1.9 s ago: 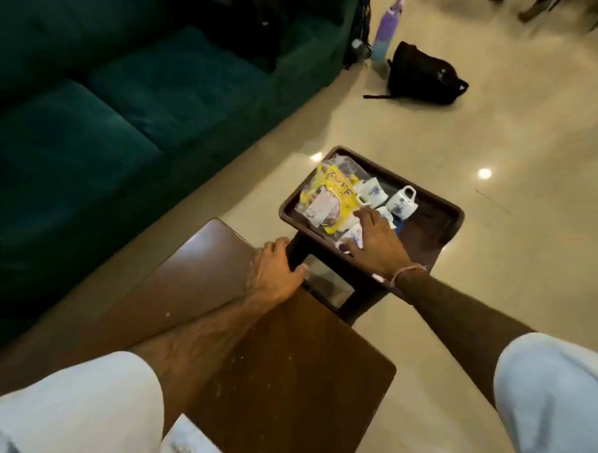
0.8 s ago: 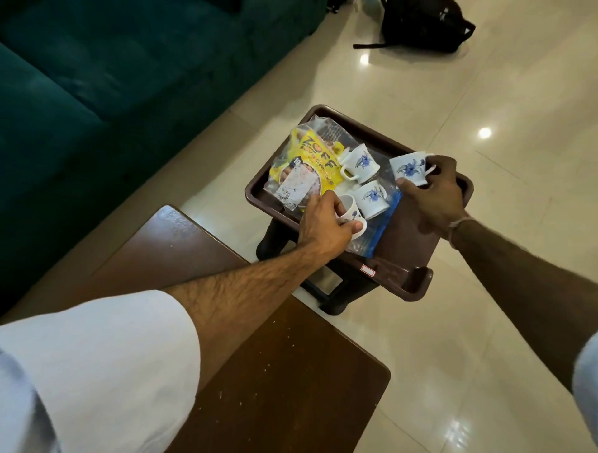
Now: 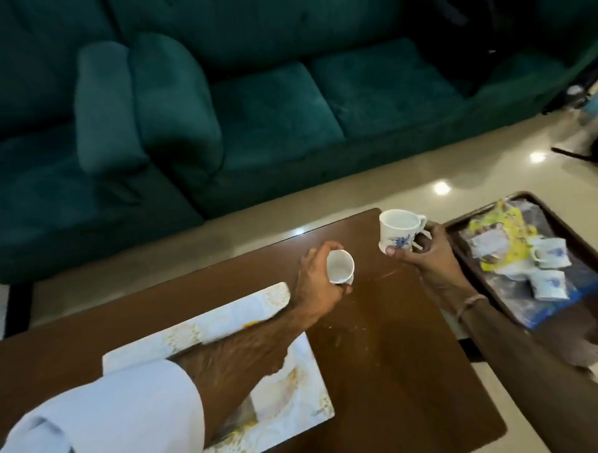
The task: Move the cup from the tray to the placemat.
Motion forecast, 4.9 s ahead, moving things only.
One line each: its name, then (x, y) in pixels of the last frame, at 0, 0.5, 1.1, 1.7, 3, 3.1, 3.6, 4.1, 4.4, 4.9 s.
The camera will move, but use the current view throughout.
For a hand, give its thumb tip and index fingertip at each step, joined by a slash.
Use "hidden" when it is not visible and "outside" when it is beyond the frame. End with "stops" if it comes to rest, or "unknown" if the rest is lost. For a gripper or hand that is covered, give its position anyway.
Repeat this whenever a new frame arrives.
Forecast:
white cup with blue flowers: (340, 267) (210, 371) (198, 403) (204, 408) (205, 403) stops
white cup with blue flowers: (399, 231) (224, 320) (195, 357) (189, 366) (196, 367) stops
left hand: (354, 288)/(341, 248) (232, 376)/(215, 347) (212, 415)/(196, 386) (219, 423)/(190, 393) (166, 388)/(136, 360) (144, 366)/(115, 337) outside unknown
right hand: (388, 256)/(407, 222) (229, 350)/(235, 302) (188, 374)/(209, 342) (181, 368)/(210, 330) (160, 350)/(174, 318) (151, 334)/(161, 300) (10, 141)/(6, 45) unknown

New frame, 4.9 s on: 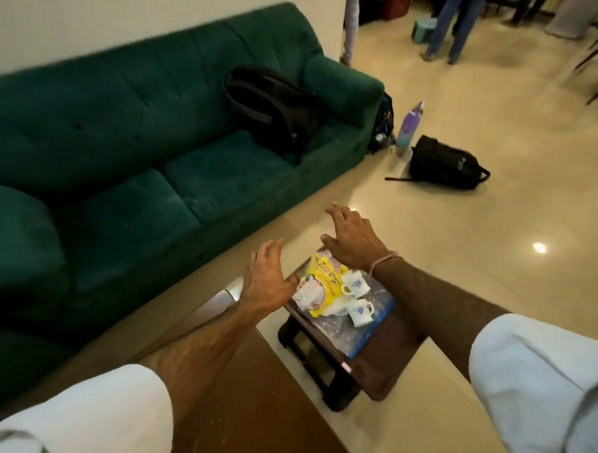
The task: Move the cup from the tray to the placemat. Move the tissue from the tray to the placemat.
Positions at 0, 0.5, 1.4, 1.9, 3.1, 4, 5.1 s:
white cup with blue flowers: (361, 312) (360, 309) (308, 315) (160, 440) outside outside hidden
white cup with blue flowers: (355, 284) (355, 283) (314, 281) (164, 374) outside outside hidden
left hand: (299, 275)/(281, 238) (359, 313)/(338, 303) (323, 325)/(306, 307) (201, 428)/(172, 403) outside outside unknown
right hand: (323, 237)/(328, 210) (358, 290)/(367, 275) (313, 299)/(314, 273) (180, 385)/(164, 359) outside outside unknown

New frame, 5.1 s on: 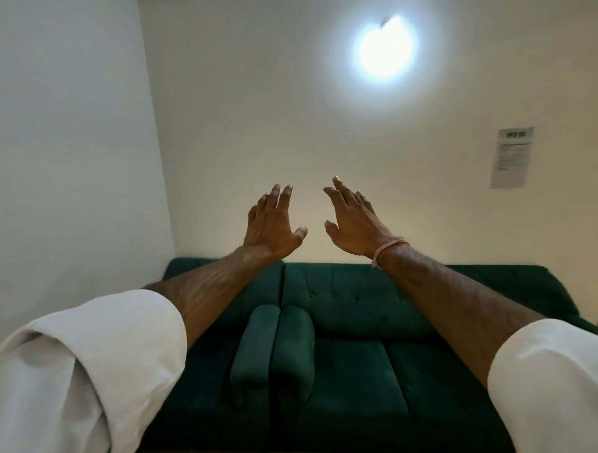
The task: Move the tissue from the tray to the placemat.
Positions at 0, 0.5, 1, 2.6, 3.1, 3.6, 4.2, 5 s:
left hand: (307, 226)/(287, 184) (381, 252)/(366, 208) (497, 365)/(475, 319) outside outside outside outside outside
right hand: (327, 223)/(327, 187) (413, 247)/(416, 210) (558, 365)/(556, 332) outside unknown

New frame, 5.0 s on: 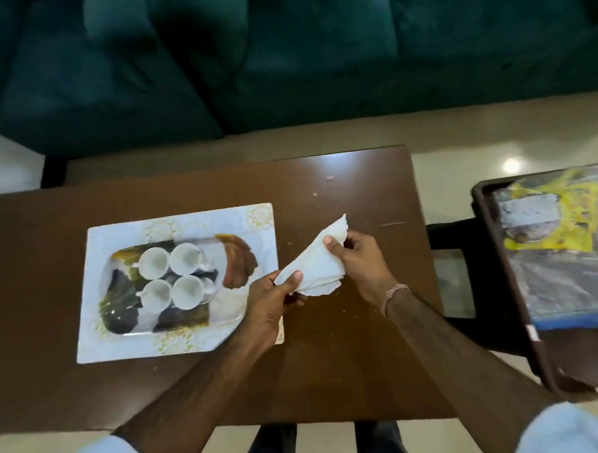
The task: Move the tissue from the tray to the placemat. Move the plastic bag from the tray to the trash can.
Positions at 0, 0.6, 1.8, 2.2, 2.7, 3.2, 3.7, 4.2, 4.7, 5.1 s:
white tissue: (317, 262) (235, 293) hidden hidden hidden hidden hidden hidden hidden hidden
clear plastic zip bag: (551, 252) (551, 252) (551, 252) (551, 252) (551, 252) (551, 252) (551, 252) (551, 252) (551, 252) (569, 258)
left hand: (301, 273)/(298, 274) (211, 306)/(209, 318) outside unknown
right hand: (326, 239)/(324, 237) (237, 275)/(248, 264) outside unknown

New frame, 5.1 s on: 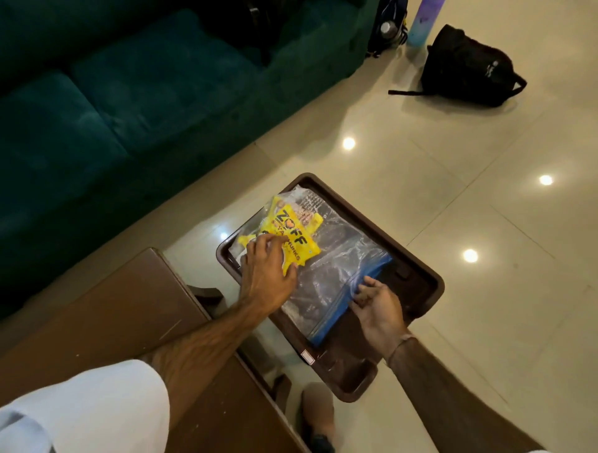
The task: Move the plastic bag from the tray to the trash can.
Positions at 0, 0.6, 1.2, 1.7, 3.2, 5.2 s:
clear plastic zip bag: (316, 262) (304, 248) (283, 261) (138, 216) hidden hidden
yellow Zoff snack bag: (283, 238) (283, 252) (357, 300) (355, 312) stops
yellow Zoff snack bag: (308, 219) (298, 218) (373, 262) (365, 268) stops
left hand: (296, 262)/(284, 236) (275, 239)/(262, 219) (222, 231)/(224, 227) (82, 173)/(98, 149) unknown
right hand: (358, 296)/(354, 280) (306, 245)/(307, 244) (368, 285)/(368, 279) (235, 207)/(269, 127) unknown

